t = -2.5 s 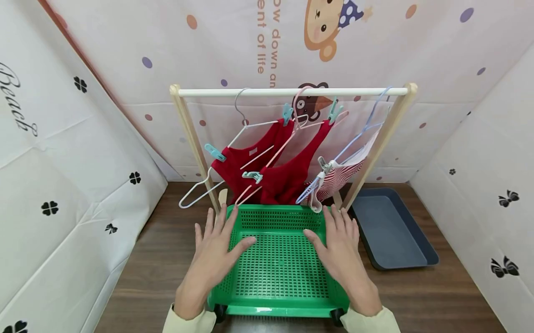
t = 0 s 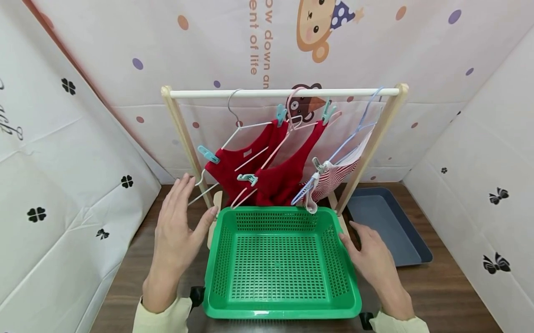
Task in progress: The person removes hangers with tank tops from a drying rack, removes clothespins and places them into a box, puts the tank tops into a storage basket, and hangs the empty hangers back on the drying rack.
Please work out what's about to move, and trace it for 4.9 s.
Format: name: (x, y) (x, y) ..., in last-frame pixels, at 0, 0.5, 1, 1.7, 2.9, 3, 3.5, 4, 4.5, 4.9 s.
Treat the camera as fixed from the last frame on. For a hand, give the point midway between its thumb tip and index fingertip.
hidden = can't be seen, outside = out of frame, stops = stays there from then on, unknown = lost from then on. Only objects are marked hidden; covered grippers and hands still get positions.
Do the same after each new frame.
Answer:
white clothes hanger: (239, 129) (239, 129) (239, 129) (239, 129) (240, 128) (240, 128) (230, 123) (219, 127) (211, 132) (209, 142)
red tank top: (241, 166) (241, 166) (241, 166) (241, 166) (243, 166) (243, 166) (238, 164) (231, 167) (227, 174) (226, 180)
blue clothespin: (280, 115) (280, 115) (280, 115) (280, 115) (281, 114) (281, 114) (275, 109) (266, 110) (262, 112) (259, 122)
blue clothespin: (208, 154) (208, 154) (208, 154) (208, 154) (210, 156) (209, 156) (199, 154) (187, 159) (180, 166) (179, 175)
left hand: (203, 194) (202, 194) (203, 193) (203, 186) (198, 187) (199, 187) (190, 186) (180, 192) (175, 200) (173, 206)
right hand: (349, 231) (346, 235) (345, 242) stops

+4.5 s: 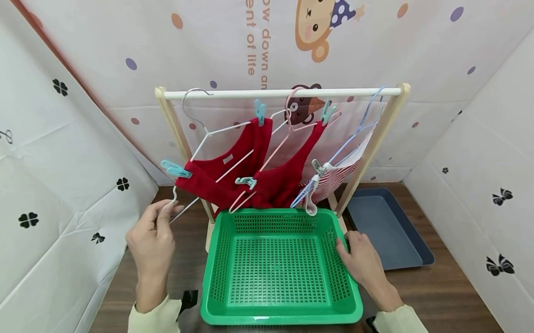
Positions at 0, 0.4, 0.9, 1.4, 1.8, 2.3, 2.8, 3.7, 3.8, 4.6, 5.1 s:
white clothes hanger: (208, 134) (206, 144) (202, 157) (200, 168) (193, 176) (186, 187) (184, 197) (181, 210) (180, 210) (180, 223) (181, 223)
red tank top: (224, 177) (224, 183) (220, 191) (217, 200) (211, 207) (208, 213) (205, 218) (202, 222) stops
blue clothespin: (260, 113) (257, 123) (253, 134) (251, 149) (243, 159) (236, 171) (234, 183) (231, 195) (230, 197) (234, 208) (233, 208)
blue clothespin: (176, 169) (175, 178) (172, 189) (169, 196) (161, 204) (155, 214) (152, 222) (147, 234) (147, 235) (146, 247) (146, 246)
left hand: (171, 204) (169, 210) (167, 220) (159, 227) (152, 234) (145, 243) (139, 249) (132, 259) (131, 260) (127, 271) (126, 272)

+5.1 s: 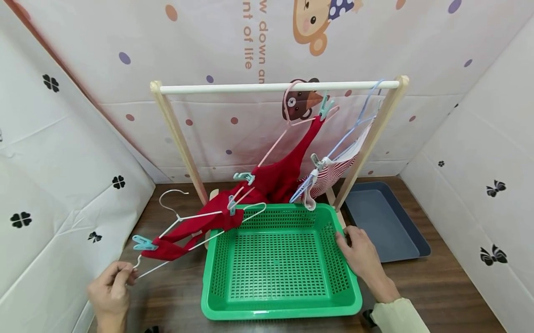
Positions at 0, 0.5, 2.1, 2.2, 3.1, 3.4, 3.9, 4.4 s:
white clothes hanger: (180, 220) (185, 217) (203, 226) (205, 225) (233, 222) (246, 222) (256, 211) (269, 210)
red tank top: (201, 222) (205, 222) (213, 227) (215, 227) (240, 224) (250, 222) (259, 218) (266, 217)
blue clothespin: (232, 204) (236, 205) (255, 216) (257, 215) (288, 217) (301, 220) (312, 210) (319, 210)
blue clothespin: (145, 244) (149, 240) (164, 246) (167, 245) (195, 237) (206, 234) (218, 225) (231, 221)
left hand: (126, 270) (129, 270) (142, 272) (144, 270) (175, 256) (186, 251) (200, 244) (211, 240)

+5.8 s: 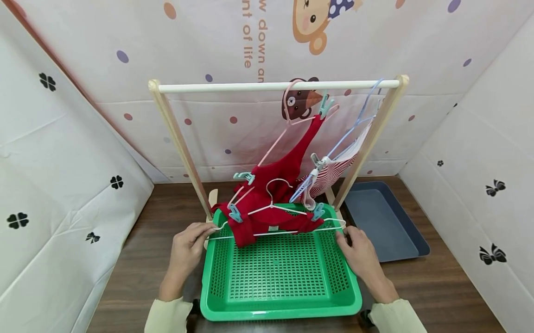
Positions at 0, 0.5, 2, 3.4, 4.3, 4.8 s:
blue clothespin: (318, 213) (321, 215) (322, 216) (322, 216) (322, 217) (330, 211)
right hand: (342, 237) (343, 238) (350, 215) (324, 219) (327, 217) (338, 211)

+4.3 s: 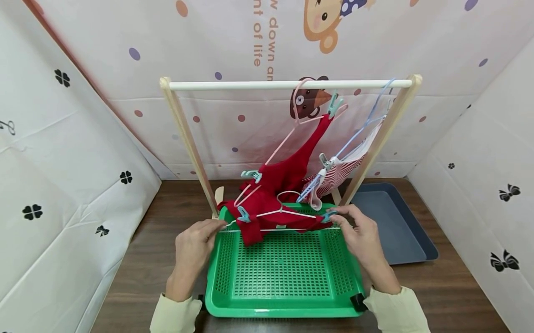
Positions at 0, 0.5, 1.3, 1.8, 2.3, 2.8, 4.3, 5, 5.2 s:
blue clothespin: (329, 217) (337, 211) (350, 206) (365, 204) (375, 206) (383, 209) (381, 239) (378, 244) (378, 244)
right hand: (334, 217) (345, 212) (353, 207) (366, 206) (375, 208) (385, 210) (387, 240) (386, 247) (385, 247)

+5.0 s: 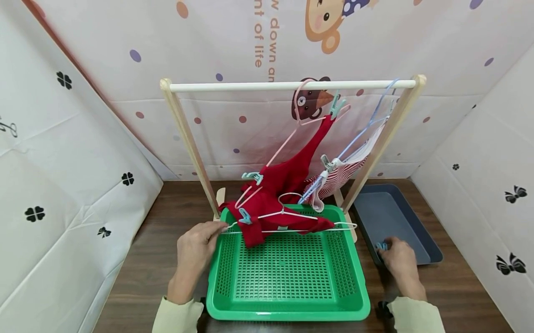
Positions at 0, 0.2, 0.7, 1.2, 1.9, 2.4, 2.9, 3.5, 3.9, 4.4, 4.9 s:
right hand: (389, 249) (388, 249) (388, 249) (387, 249) (387, 246) (395, 226) (382, 214) (362, 213) (336, 216) (315, 218) (301, 223)

